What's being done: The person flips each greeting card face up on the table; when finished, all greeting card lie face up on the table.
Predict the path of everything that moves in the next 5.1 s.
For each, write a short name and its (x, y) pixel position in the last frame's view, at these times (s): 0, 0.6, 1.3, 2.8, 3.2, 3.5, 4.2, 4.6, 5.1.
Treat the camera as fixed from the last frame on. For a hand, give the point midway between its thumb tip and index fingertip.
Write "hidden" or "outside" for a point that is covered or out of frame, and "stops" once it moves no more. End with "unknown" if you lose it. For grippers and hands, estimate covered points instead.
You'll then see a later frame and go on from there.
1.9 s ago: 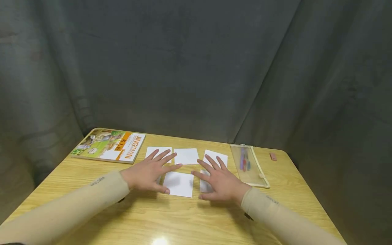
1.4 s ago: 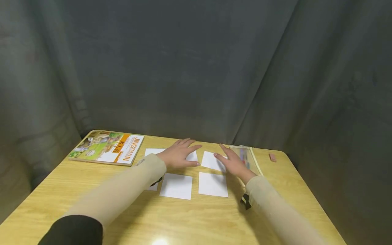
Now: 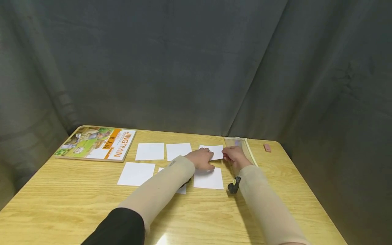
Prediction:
white greeting card with red calligraphy: (212, 152) (212, 146) (211, 145) (208, 135) (209, 151) stops
left hand: (215, 164) (200, 150) (200, 143) (199, 143) (202, 152) (207, 167) (197, 152) (182, 157) (177, 166)
right hand: (225, 153) (227, 147) (225, 148) (220, 144) (225, 148) (224, 152) (215, 147) (195, 147) (193, 150)

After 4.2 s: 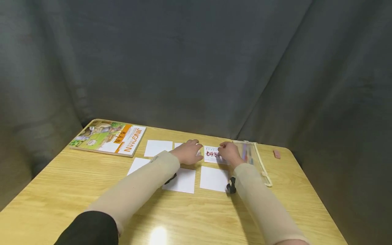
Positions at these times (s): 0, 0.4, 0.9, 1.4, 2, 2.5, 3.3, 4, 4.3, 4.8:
white greeting card with four large red characters: (179, 146) (179, 146) (188, 153) (189, 153) (192, 148) (190, 142) (187, 153) (186, 128) (188, 129) (190, 146)
left hand: (204, 153) (189, 157) (184, 165) (183, 164) (179, 151) (179, 143) (184, 145) (183, 136) (186, 138) (186, 150)
right hand: (222, 149) (203, 148) (201, 150) (200, 149) (207, 144) (206, 143) (198, 144) (200, 139) (202, 137) (203, 146)

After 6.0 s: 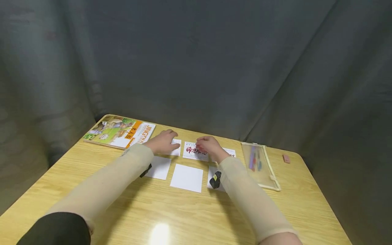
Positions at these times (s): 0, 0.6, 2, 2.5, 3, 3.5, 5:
greeting card with pink flowers and pink text: (174, 148) (174, 148) (174, 142) (173, 138) (175, 137) (177, 136) (172, 123)
left hand: (180, 142) (169, 155) (165, 149) (160, 139) (161, 136) (162, 139) (164, 135)
right hand: (198, 143) (180, 144) (184, 141) (188, 137) (189, 138) (189, 139) (182, 136)

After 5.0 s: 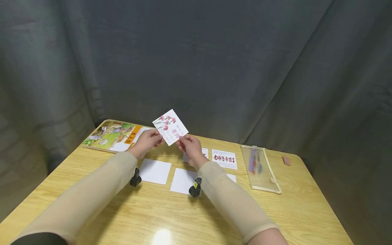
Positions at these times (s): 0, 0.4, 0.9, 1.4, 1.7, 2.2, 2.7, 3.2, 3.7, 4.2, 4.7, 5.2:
greeting card with pink flowers and pink text: (170, 127) (170, 143) (167, 146) (165, 148) stops
greeting card with plum blossoms and black text: (154, 171) (154, 171) (154, 171) (154, 171) (154, 171) (154, 171) (157, 170) (158, 170) (162, 158) (162, 151) (162, 161) (164, 160)
left hand: (163, 139) (160, 147) (171, 155) (170, 157) (169, 158) (160, 164) (158, 176) (156, 174) (150, 159) (149, 151) (154, 149) (157, 153)
right hand: (181, 139) (184, 144) (180, 147) (180, 147) (180, 146) (171, 166) (169, 166) (170, 164) (179, 156) (178, 155) stops

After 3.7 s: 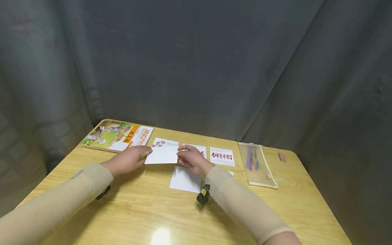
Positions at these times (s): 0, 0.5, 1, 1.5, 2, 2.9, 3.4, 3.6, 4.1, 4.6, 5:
greeting card with plum blossoms and black text: (162, 155) (161, 148) (162, 158) (164, 157) (165, 136) (159, 166) stops
white greeting card with red calligraphy: (185, 180) (185, 180) (185, 180) (185, 180) (185, 180) (185, 180) (185, 180) (185, 180) (185, 180) (185, 180) (192, 175)
left hand: (149, 158) (148, 149) (153, 147) (156, 151) (153, 145) (163, 172) (159, 180) (159, 180) (182, 181) (186, 189) (186, 187)
right hand: (178, 154) (176, 153) (176, 156) (174, 155) (176, 150) (168, 168) (177, 162) (190, 162) (207, 174) (204, 175) (205, 171)

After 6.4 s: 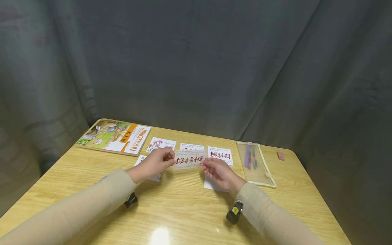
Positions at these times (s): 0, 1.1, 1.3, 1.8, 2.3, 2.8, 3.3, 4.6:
white greeting card with red calligraphy: (189, 160) (186, 158) (186, 153) (185, 168) (185, 174) (190, 176) stops
plain white greeting card: (211, 184) (211, 184) (211, 184) (211, 184) (211, 184) (211, 184) (211, 184) (228, 180)
left hand: (176, 164) (174, 151) (170, 149) (172, 160) (189, 183) (190, 192) (197, 184) (225, 192)
right hand: (205, 164) (194, 169) (197, 167) (202, 171) (199, 180) (201, 176) (221, 167) (235, 177)

